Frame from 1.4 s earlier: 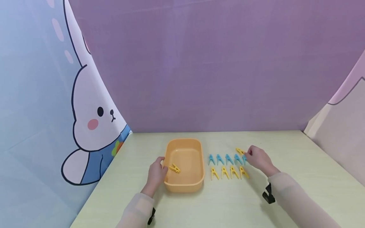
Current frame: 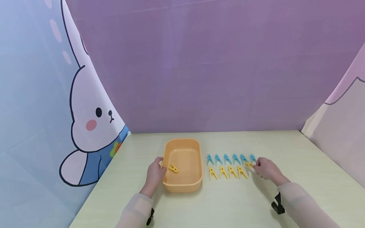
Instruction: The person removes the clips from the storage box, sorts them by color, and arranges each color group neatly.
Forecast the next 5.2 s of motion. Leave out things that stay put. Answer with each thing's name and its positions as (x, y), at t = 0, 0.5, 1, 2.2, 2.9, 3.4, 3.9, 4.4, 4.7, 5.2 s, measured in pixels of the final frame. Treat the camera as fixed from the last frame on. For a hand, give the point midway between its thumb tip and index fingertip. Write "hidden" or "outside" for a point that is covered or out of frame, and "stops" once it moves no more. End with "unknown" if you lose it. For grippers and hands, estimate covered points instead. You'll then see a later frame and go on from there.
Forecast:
right hand: (255, 169) (256, 172) (256, 176) (256, 177) (255, 175) (251, 172) (249, 169) (245, 166) (244, 164) (241, 161)

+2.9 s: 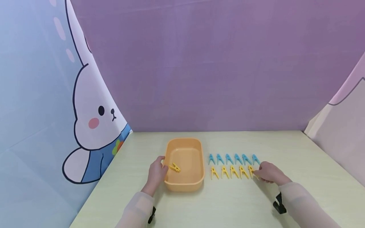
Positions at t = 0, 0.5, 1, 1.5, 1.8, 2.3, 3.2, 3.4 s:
right hand: (257, 175) (253, 172) (251, 169) (247, 166) (246, 164) (243, 161) (232, 156) (229, 156)

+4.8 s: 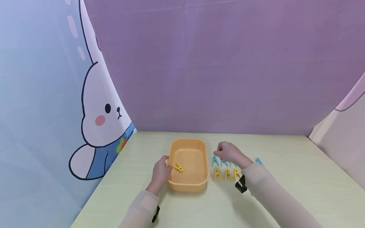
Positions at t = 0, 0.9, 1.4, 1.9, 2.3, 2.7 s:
right hand: (216, 155) (208, 152) (203, 151) (196, 150) (191, 151) (186, 151)

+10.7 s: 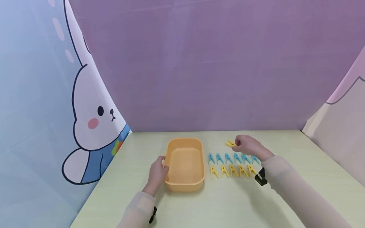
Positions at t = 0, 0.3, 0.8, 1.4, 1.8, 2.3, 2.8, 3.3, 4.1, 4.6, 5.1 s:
yellow clothespin: (231, 144) (237, 144) (248, 146) (257, 152) (261, 154) (263, 152) (264, 152) (267, 152) (267, 154) (266, 155) (266, 158)
right hand: (234, 149) (239, 150) (251, 152) (260, 155) (263, 158) stops

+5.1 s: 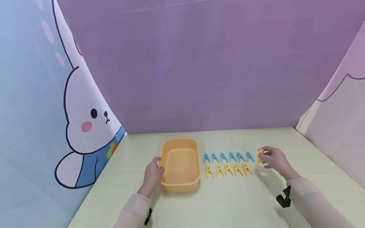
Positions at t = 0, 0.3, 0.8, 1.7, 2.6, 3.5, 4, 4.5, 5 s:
yellow clothespin: (260, 156) (260, 158) (260, 160) (258, 164) (257, 168) stops
right hand: (259, 154) (259, 155) (260, 159) (257, 163) (255, 166) stops

